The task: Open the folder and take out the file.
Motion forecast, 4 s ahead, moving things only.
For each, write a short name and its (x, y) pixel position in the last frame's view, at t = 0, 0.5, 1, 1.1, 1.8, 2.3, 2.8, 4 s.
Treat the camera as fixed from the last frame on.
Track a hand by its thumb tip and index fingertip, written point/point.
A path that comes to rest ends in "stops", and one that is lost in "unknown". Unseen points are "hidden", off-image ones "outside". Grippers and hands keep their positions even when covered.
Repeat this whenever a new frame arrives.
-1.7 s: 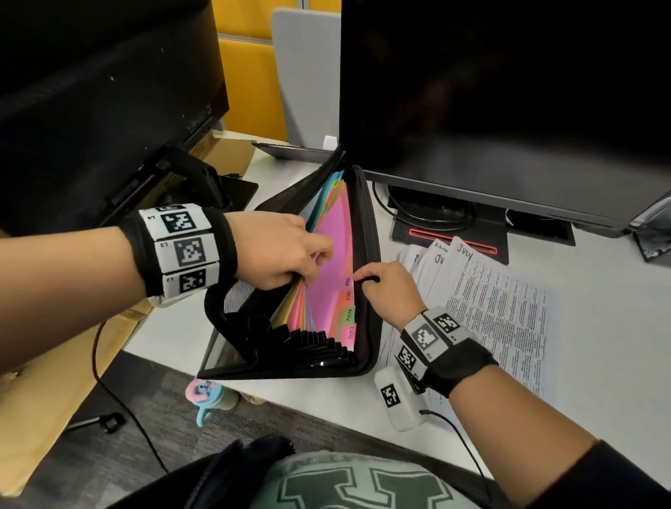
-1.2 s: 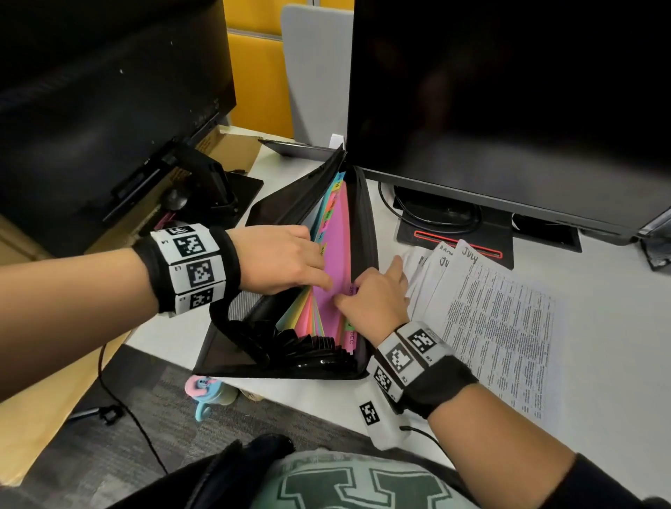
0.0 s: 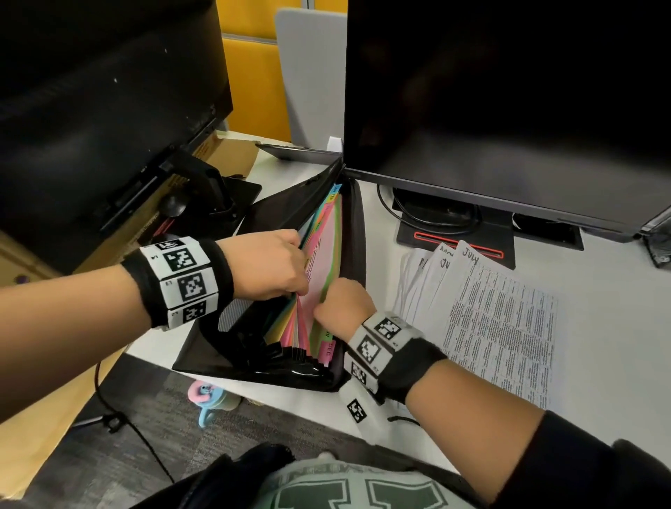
black accordion folder: (285, 292) (297, 282) (322, 299) (328, 299) (348, 298) (338, 292) (341, 271) (338, 277)
printed sheets headed October: (317, 278) (334, 264) (359, 312) (361, 311) (479, 345) (492, 329) stops
left hand: (281, 293)/(284, 295) (315, 277)/(309, 282) (347, 303)/(341, 308) (351, 303)/(345, 308) (360, 301)/(356, 302) (348, 302)/(349, 295) (337, 282)/(391, 291) (333, 277)/(328, 282)
right hand: (320, 303)/(325, 309) (342, 288)/(340, 288) (351, 305)/(360, 312) (352, 305)/(361, 313) (559, 374)/(572, 382) (384, 311)/(377, 278) (397, 278)/(381, 237) (371, 272)/(382, 273)

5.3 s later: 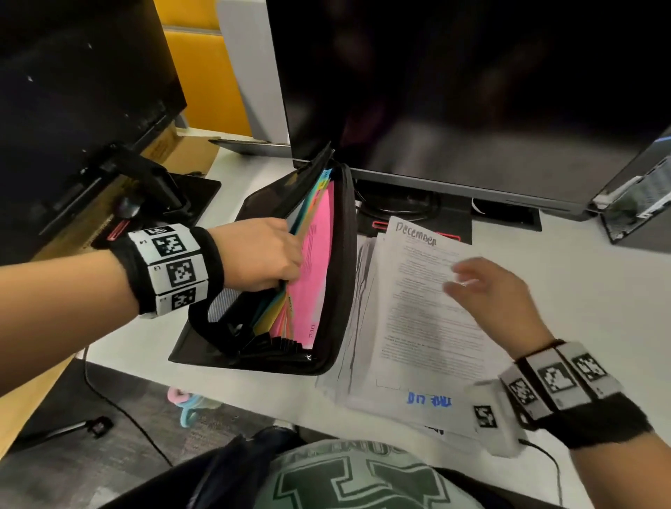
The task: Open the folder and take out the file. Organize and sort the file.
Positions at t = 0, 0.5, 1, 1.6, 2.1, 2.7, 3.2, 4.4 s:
black accordion folder: (275, 275) (270, 279) (273, 273) (278, 276) (286, 278) (270, 286) (269, 278) (246, 273)
printed sheets headed December: (435, 320) (435, 306) stops
printed sheets headed November: hidden hidden (308, 259) (320, 246) (326, 254) (348, 278) (456, 311) (436, 320)
left hand: (271, 284)/(267, 288) (264, 284)/(271, 281) (269, 277)/(271, 278) (290, 280)/(284, 283) (294, 292)/(294, 292) (272, 284)/(282, 288) (290, 282)/(290, 291) (273, 285)/(270, 276)
right hand: (445, 286)/(451, 271) (305, 305)/(300, 293) (313, 289)/(307, 273) (310, 273)/(308, 273) (312, 282)/(327, 272) (360, 282)/(359, 270) (497, 341)/(502, 331) (482, 337)/(510, 303)

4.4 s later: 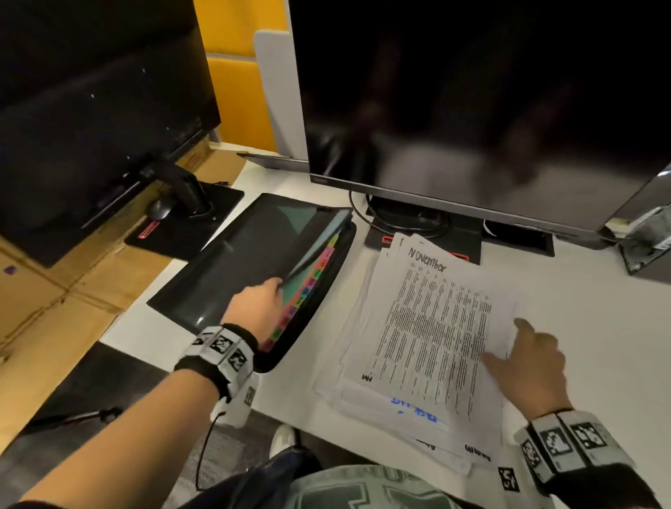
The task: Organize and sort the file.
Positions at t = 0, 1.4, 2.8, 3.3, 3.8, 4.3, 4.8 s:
black accordion folder: (257, 275) (223, 235) (229, 245) (244, 269) (251, 270) (252, 271) (249, 267)
printed sheets headed November: (435, 334) (421, 313) stops
printed sheets headed September: hidden hidden (255, 245) (303, 260) (307, 272) (303, 278) (366, 283)
left hand: (280, 287)/(279, 279) (215, 221)/(208, 201) (211, 248)/(199, 261) (254, 274)/(253, 270) (260, 301)/(261, 302) (254, 296)/(255, 297) (240, 261)/(240, 273)
right hand: (480, 355)/(512, 323) (295, 269)/(296, 236) (292, 258)/(283, 250) (280, 287)/(305, 282) (295, 273)/(304, 279) (286, 280)/(292, 284) (422, 290)/(418, 284)

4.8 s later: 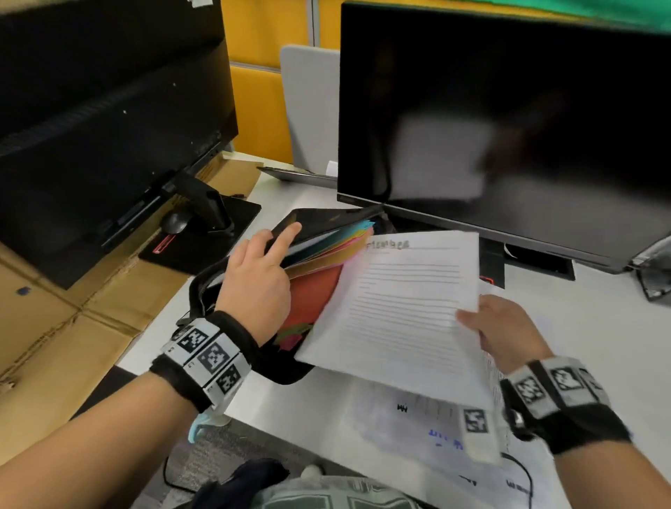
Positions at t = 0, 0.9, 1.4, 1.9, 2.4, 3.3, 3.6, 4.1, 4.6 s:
black accordion folder: (285, 294) (279, 280) (296, 275) (298, 276) (285, 269) (296, 295) (286, 300) (290, 291) (288, 289)
paper stack headed July: (440, 404) (440, 404) (440, 404) (440, 404) (440, 404) (440, 404) (440, 404) (440, 404) (491, 401)
printed sheets headed November: (446, 388) hidden hidden hidden hidden hidden hidden hidden (462, 375)
printed sheets headed September: (401, 310) (457, 347) (457, 347) (457, 347) (457, 347) (457, 347) (457, 347) (446, 364) (470, 388)
left hand: (276, 288)/(277, 301) (243, 272)/(243, 272) (300, 308)/(272, 282) (312, 295)/(290, 282) (284, 257)/(273, 268) (254, 266)/(288, 251) (301, 317)/(295, 316) (356, 367)/(345, 342) (415, 385)/(400, 356)
right hand: (460, 318)/(456, 313) (320, 323)/(331, 279) (313, 295)/(344, 237) (335, 302)/(358, 239) (347, 309)/(349, 253) (354, 324)/(362, 277) (361, 321)/(361, 304) (482, 396)/(529, 392) (502, 421)/(534, 385)

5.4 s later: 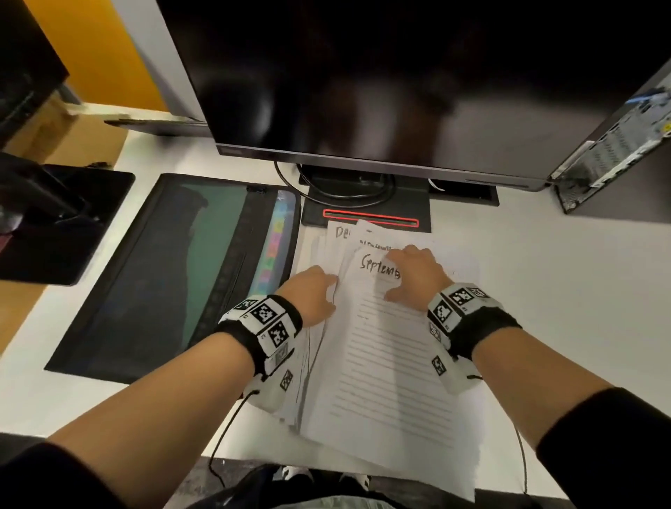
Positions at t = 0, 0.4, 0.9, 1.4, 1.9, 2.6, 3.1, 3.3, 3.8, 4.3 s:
printed sheets headed December: (372, 325) (366, 327) (366, 327) (366, 327) (366, 327) (366, 327) (366, 327) (366, 327) (367, 323) (363, 315)
printed sheets headed November: (388, 336) (389, 339) (383, 333) (388, 357) hidden hidden hidden (391, 341) hidden hidden
printed sheets headed September: (393, 362) (400, 380) (403, 384) (415, 371) (406, 382) (408, 367) (404, 364) (406, 379) (408, 368) (391, 373)
left hand: (333, 301)/(336, 276) (332, 256)/(334, 247) (358, 274)/(344, 245) (339, 271)/(350, 267) (360, 265)/(356, 241) (361, 269)/(356, 257) (336, 258)/(354, 255) (353, 270)/(342, 238) (352, 253)/(360, 252) (356, 238)/(357, 237)
right hand: (385, 290)/(386, 256) (390, 287)/(384, 282) (417, 284)/(401, 281) (398, 275)/(386, 267) (395, 290)/(385, 284) (399, 273)/(393, 269) (399, 275)/(391, 242) (408, 284)/(390, 279) (403, 273)/(393, 254) (399, 275)/(398, 272)

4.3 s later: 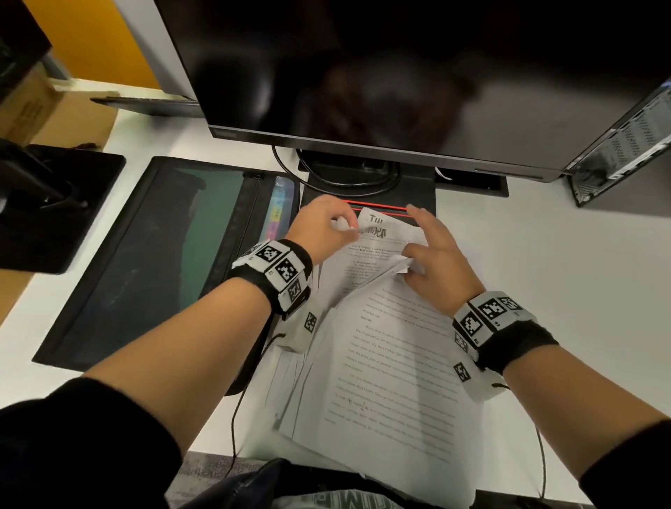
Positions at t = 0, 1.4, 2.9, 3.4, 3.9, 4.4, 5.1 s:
paper stack headed July: (356, 331) (365, 334) (366, 334) (367, 340) (366, 340) (366, 345) (365, 336)
printed sheets headed September: (390, 373) (394, 385) (395, 387) (397, 399) (398, 396) (403, 409) (399, 392)
left hand: (357, 229)/(357, 229) (361, 248)/(352, 220) (340, 241)/(351, 234) (366, 275)/(377, 233) (397, 243)/(394, 256) (362, 267)/(364, 254) (359, 278)/(359, 252)
right hand: (401, 269)/(399, 266) (394, 277)/(383, 272) (399, 282)/(386, 275) (435, 303)/(417, 298) (424, 289)/(412, 287) (423, 309)/(413, 305) (428, 288)/(413, 277)

